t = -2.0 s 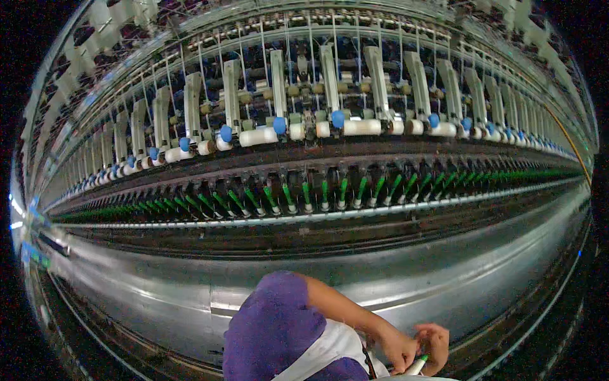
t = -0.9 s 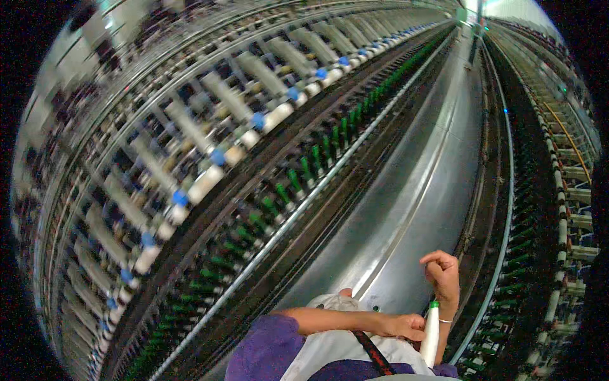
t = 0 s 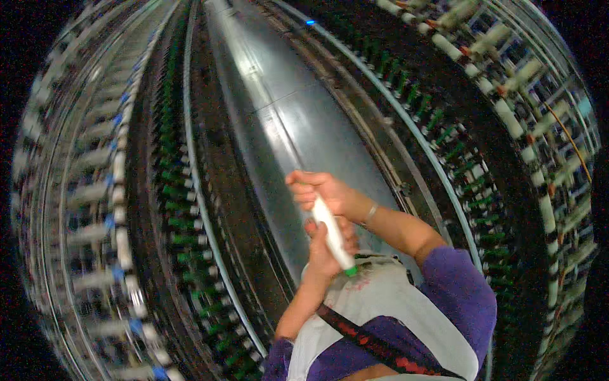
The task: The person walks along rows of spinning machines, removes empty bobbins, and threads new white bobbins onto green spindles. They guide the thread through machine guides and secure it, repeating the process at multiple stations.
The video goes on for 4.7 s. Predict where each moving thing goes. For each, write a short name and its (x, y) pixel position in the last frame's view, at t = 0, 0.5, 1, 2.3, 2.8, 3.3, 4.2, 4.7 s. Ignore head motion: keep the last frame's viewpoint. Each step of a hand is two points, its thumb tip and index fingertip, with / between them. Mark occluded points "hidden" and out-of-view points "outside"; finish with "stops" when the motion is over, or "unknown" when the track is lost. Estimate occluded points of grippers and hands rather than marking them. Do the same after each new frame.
full white yarn bobbin: (333, 235) (302, 119) (260, 63) (293, 51) hidden hidden hidden hidden
left hand: (317, 223)/(339, 224) (300, 129)/(295, 128) (263, 59)/(263, 58) (290, 48)/(295, 49) (299, 37)/(303, 36) (295, 3)/(299, 4) (269, 20)/(271, 24) (322, 10)/(326, 7)
right hand: (299, 172)/(291, 182) (317, 84)/(314, 92) (272, 68)/(273, 69) (295, 50)/(297, 50) outside (309, 1)/(311, 1) (272, 28)/(275, 34) (280, 25)/(284, 25)

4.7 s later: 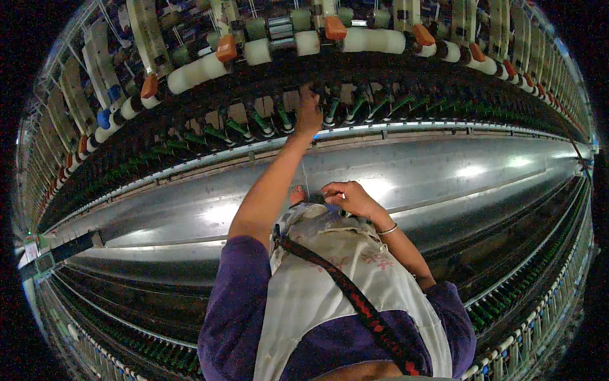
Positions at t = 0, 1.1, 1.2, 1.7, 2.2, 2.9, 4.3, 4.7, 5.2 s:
green bobbin with thin yarn windings: (308, 107) (284, 147) (283, 142) (307, 138) (297, 135) (307, 131) (291, 132) (295, 133) (304, 144)
left hand: (315, 97)/(309, 86) (263, 153)/(251, 137) (261, 146)/(252, 134) (285, 138)/(275, 131) (290, 134)/(279, 124) (285, 135)/(273, 121) (269, 130)/(261, 130) (269, 132)/(266, 133) (293, 145)/(281, 133)
right hand: (329, 199)/(325, 190) (327, 147)/(327, 143) (327, 147)/(331, 144) (392, 136)/(391, 146) (349, 140)/(350, 133) (354, 137)/(357, 122) (360, 139)/(359, 138) (357, 163)/(354, 162) (349, 145)/(345, 127)

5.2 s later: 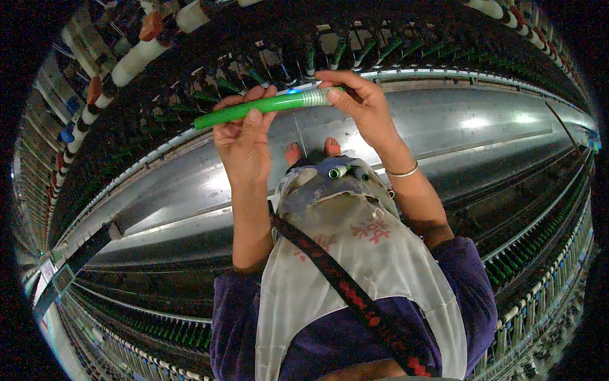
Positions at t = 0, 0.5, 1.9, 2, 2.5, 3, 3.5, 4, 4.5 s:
green bobbin with thin yarn windings: (268, 106) (276, 103) (228, 126) (238, 120) (256, 114) (179, 208) (173, 211) (158, 192) (232, 137)
left hand: (257, 109)/(242, 98) (250, 110)/(243, 106) (201, 130)/(204, 127) (212, 125)/(213, 120) (258, 106)/(263, 104) (178, 199)/(175, 200) (176, 208)/(173, 208) (161, 198)/(155, 188) (235, 140)/(230, 133)
right hand: (328, 99)/(320, 79) (330, 88)/(333, 88) (477, 97)/(474, 90) (442, 77)/(433, 66) (384, 63)/(380, 66) (328, 121)/(329, 119) (297, 93)/(295, 82) (300, 102)/(299, 89) (360, 102)/(361, 99)

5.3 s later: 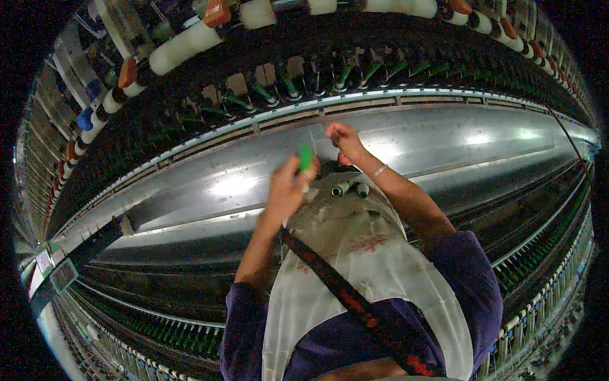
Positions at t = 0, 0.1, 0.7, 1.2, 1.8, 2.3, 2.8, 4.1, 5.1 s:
green bobbin with thin yarn windings: (304, 164) (270, 145) (231, 186) (177, 168) (303, 91) (321, 67) (319, 78) hidden hidden
left hand: (312, 171)/(309, 165) (277, 147)/(272, 143) (229, 191)/(228, 182) (183, 171)/(178, 167) (312, 91)/(309, 83) (332, 77)/(319, 55) (329, 116)/(313, 91) (342, 103)/(338, 79) (223, 90)/(217, 83)
right hand: (329, 131)/(326, 136) (334, 157)/(331, 157) (379, 121)/(380, 124) (328, 107)/(333, 106) (391, 109)/(391, 108) (361, 81)/(351, 61) (353, 43)/(345, 34) outside (279, 165)/(285, 168)

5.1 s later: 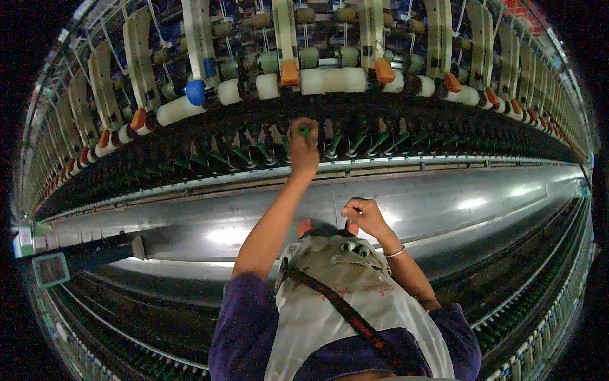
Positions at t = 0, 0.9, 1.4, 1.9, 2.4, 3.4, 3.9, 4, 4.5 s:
green bobbin with white yarn band: (304, 133) (282, 206) (290, 198) (236, 213) (236, 239) (197, 212) (208, 207) (209, 207) (249, 183)
left hand: (310, 133)/(305, 125) (263, 214)/(247, 214) (268, 203)/(254, 201) (215, 199)/(223, 194) (245, 238)/(246, 227) (192, 209)/(192, 207) (202, 203)/(201, 201) (205, 203)/(204, 200) (323, 146)/(323, 138)
right hand: (343, 210)/(348, 213) (333, 207)/(330, 192) (330, 215)/(331, 210) (330, 233)/(329, 234) (385, 170)/(384, 169) (321, 155)/(322, 152) (331, 175)/(336, 179) (339, 175)/(342, 178) (373, 178)/(368, 177)

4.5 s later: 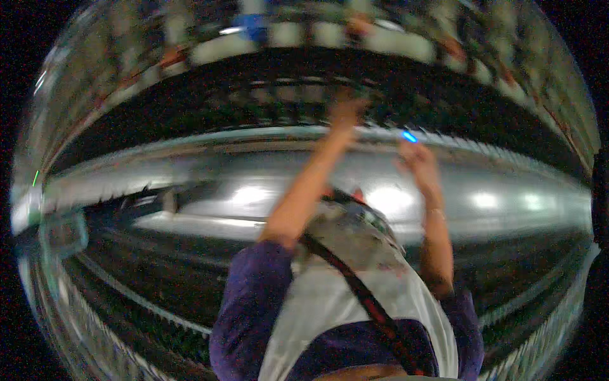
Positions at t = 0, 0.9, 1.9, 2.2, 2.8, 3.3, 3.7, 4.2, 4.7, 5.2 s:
green bobbin with white yarn band: (281, 140) (359, 109) hidden hidden hidden hidden hidden hidden hidden hidden
white three-section clearer roller: (400, 43) (400, 43) (379, 130) (376, 84) (396, 50) hidden hidden hidden hidden hidden
left hand: (360, 112)/(361, 105) (358, 144)/(353, 121) (379, 140)/(388, 131) (386, 95)/(385, 78) (410, 62)/(425, 40) (413, 59)/(413, 33) (479, 216)/(484, 208) (544, 227)/(545, 226) (531, 220)/(530, 217) (535, 190)/(533, 188)
right hand: (405, 151)/(401, 150) (400, 73)/(393, 73) (407, 41)/(409, 45) (395, 11)/(390, 8) (395, 180)/(400, 179) (403, 210)/(404, 212) (488, 222)/(490, 213) (551, 244)/(550, 235) (550, 253)/(551, 253) (564, 240)/(565, 238)

